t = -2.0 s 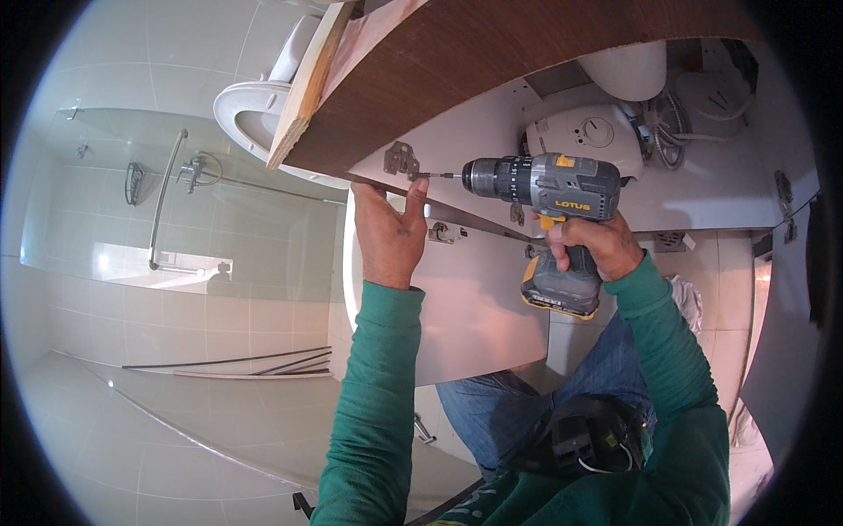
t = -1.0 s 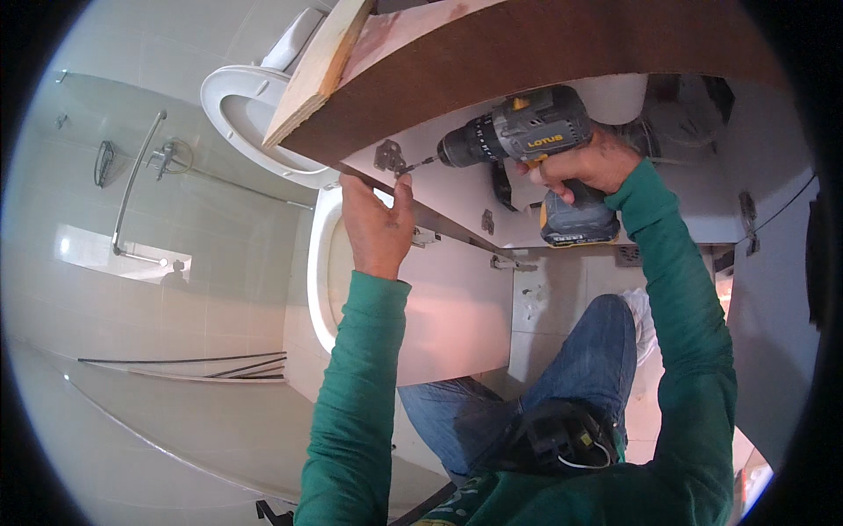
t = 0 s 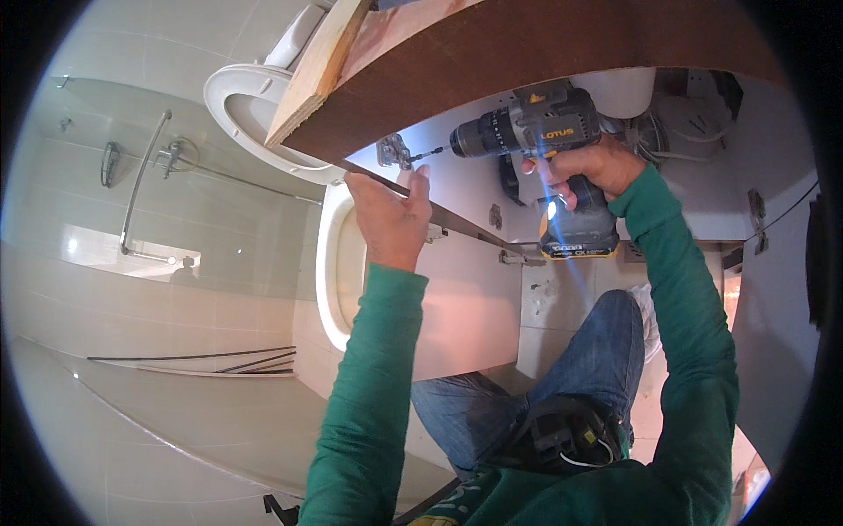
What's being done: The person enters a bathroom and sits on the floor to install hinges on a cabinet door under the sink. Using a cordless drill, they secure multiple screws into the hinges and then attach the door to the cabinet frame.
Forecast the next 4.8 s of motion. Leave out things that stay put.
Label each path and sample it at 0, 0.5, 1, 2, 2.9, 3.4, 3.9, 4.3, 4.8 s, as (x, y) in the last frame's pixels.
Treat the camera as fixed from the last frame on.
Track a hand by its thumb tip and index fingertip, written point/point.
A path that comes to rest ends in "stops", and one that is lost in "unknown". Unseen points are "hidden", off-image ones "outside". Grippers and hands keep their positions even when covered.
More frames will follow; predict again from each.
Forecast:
gray and yellow cordless drill: (553, 150) (552, 143) (571, 162) (544, 161) (542, 168) (546, 172) (538, 172) (538, 178) (535, 154)
left hand: (419, 172)/(379, 171) (416, 166)/(367, 154) (419, 174)/(377, 156) (414, 161)/(360, 143) (414, 165)/(367, 146) (412, 165)/(368, 148) (404, 163)/(371, 148) (406, 164)/(366, 150) (405, 164)/(376, 148)
right hand: (549, 174)/(531, 166) (539, 160)/(533, 161) (568, 186)/(545, 171) (541, 190)/(525, 178) (541, 194)/(526, 181) (546, 193)/(526, 180) (540, 197)/(521, 182) (538, 202)/(520, 188) (542, 189)/(533, 146)

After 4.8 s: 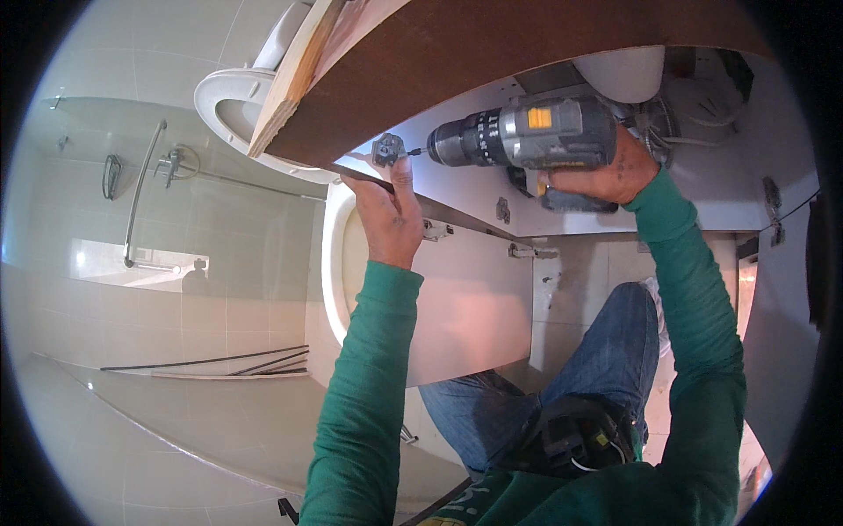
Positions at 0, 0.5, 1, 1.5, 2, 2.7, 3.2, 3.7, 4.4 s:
gray and yellow cordless drill: (540, 145) (544, 143) (539, 143) (544, 124) (554, 153) (556, 171) (558, 117) (557, 117) (558, 124)
right hand: (549, 183)/(537, 136) (543, 159)/(526, 162) (545, 169)/(529, 112) (545, 162)/(528, 145) (543, 182)/(528, 175) (536, 207)/(514, 199) (553, 168)/(547, 158) (546, 159)/(531, 143) (547, 162)/(531, 145)

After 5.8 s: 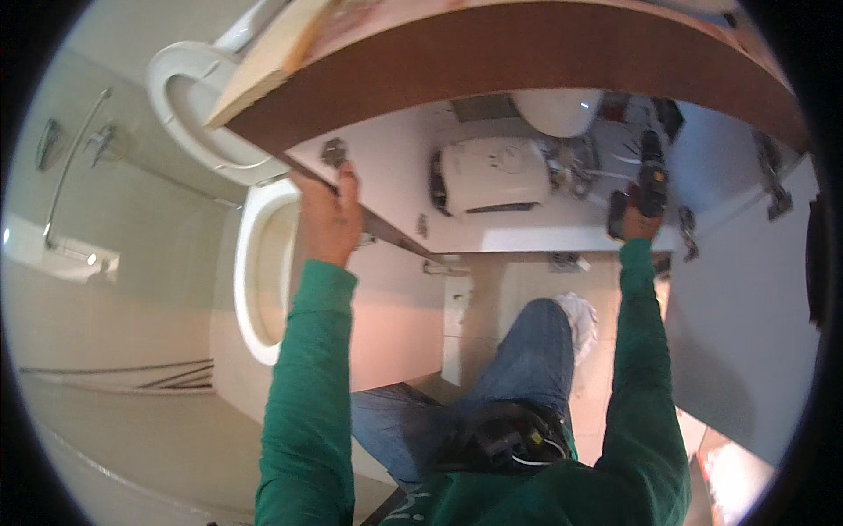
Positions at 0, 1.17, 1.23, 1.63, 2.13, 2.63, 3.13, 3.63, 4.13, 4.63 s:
metal hinge mounting plate: (333, 153) (333, 153) (333, 153) (333, 153) (333, 153) (336, 152) (340, 163) (320, 184) (410, 282) (484, 320)
left hand: (342, 171)/(308, 160) (367, 172)/(331, 162) (368, 173)/(332, 162) (366, 170)/(331, 157) (367, 167)/(331, 159) (367, 174)/(332, 158) (365, 180)/(330, 167) (338, 191)/(330, 196) (388, 286)/(383, 285) (493, 326)/(493, 327)
right hand: (629, 186)/(640, 184) (347, 160)/(356, 152) (348, 159)/(359, 153) (350, 156)/(355, 142) (345, 155)/(352, 146) (349, 158)/(352, 145) (367, 166)/(371, 158) (378, 171)/(379, 168) (454, 248)/(444, 241) (491, 315)/(493, 325)

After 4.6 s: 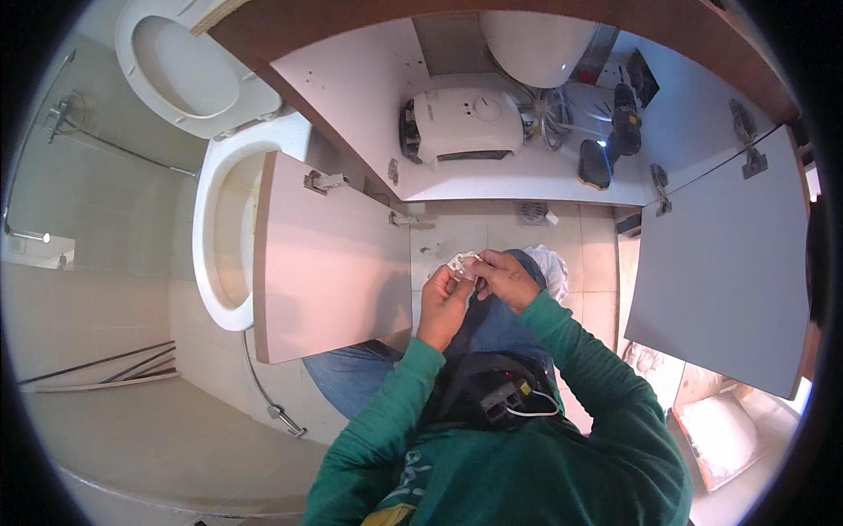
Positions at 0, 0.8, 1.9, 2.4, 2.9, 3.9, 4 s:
metal hinge mounting plate: (462, 266) (533, 170) (531, 168) (535, 169) (536, 191) (465, 225) (467, 225)
white cabinet door with wood edge and hinges: (329, 259) (329, 259) (329, 259) (338, 263) (347, 263) (352, 301) (353, 301)
left hand: (470, 272)/(470, 273) (501, 191)/(502, 183) (481, 187)/(483, 170) (307, 197)/(279, 174) (306, 189)/(301, 157) (389, 229)/(375, 186) (394, 228)/(381, 185)
right hand: (468, 261)/(469, 273) (534, 171)/(541, 170) (508, 182)/(508, 174) (536, 170)/(552, 162) (535, 186)/(542, 187) (479, 226)/(469, 213) (480, 226)/(470, 212)

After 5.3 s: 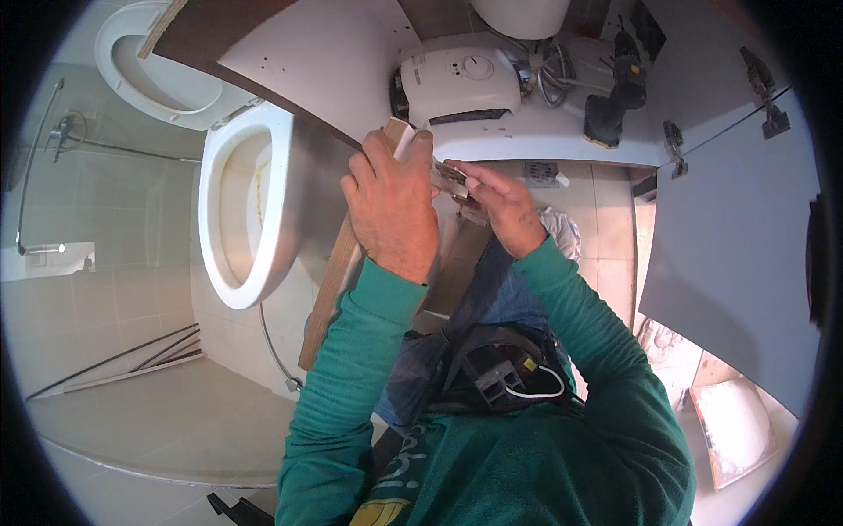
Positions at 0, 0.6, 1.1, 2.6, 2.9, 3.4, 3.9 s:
white cabinet door with wood edge and hinges: (362, 256) (359, 253) (365, 256) (376, 258) (380, 257) (379, 246) (385, 248)
left hand: (425, 186)/(419, 134) (423, 179)/(416, 132) (422, 179)/(418, 134) (417, 175)/(424, 159) (419, 175)/(429, 162) (393, 170)/(375, 117) (400, 175)/(376, 120)
right hand: (469, 182)/(450, 166) (456, 198)/(444, 162) (451, 201)/(453, 167) (438, 197)/(460, 181) (441, 198)/(463, 180) (440, 198)/(454, 168) (443, 191)/(456, 163)

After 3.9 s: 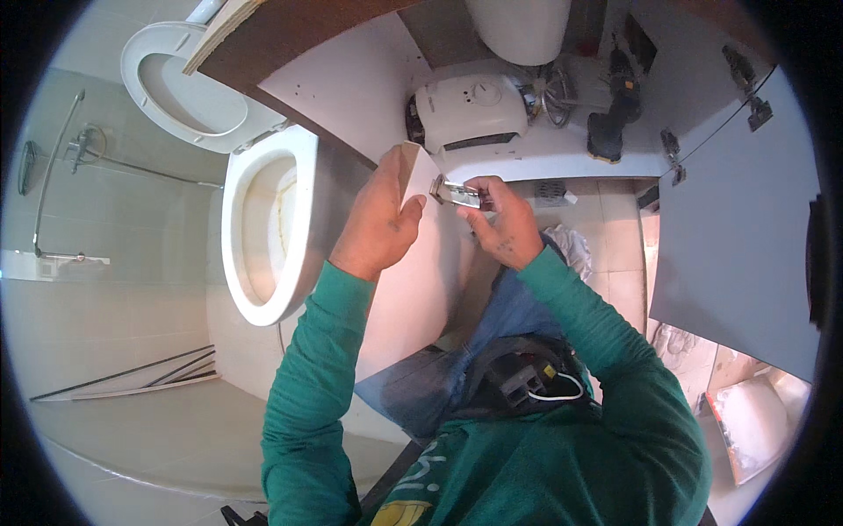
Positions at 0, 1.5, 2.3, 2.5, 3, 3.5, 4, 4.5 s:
metal hinge mounting plate: (470, 197) (481, 194) (484, 196) (482, 196) (478, 196) (472, 196) (428, 196) (436, 231)
white cabinet door with wood edge and hinges: (406, 267) (428, 276) (425, 276) (423, 275) (421, 275) (423, 271) (403, 262) (408, 270)
left hand: (422, 194)/(398, 144) (449, 200)/(436, 160) (445, 199)/(434, 165) (445, 200)/(434, 165) (437, 198)/(418, 150) (434, 201)/(413, 130) (383, 206)/(354, 183) (382, 244)/(359, 229)
right hand: (460, 210)/(471, 184) (478, 210)/(485, 181) (486, 215)/(493, 187) (492, 208)/(496, 189) (485, 204)/(497, 194) (474, 223)/(484, 182) (466, 226)/(470, 189) (461, 235)/(440, 220)

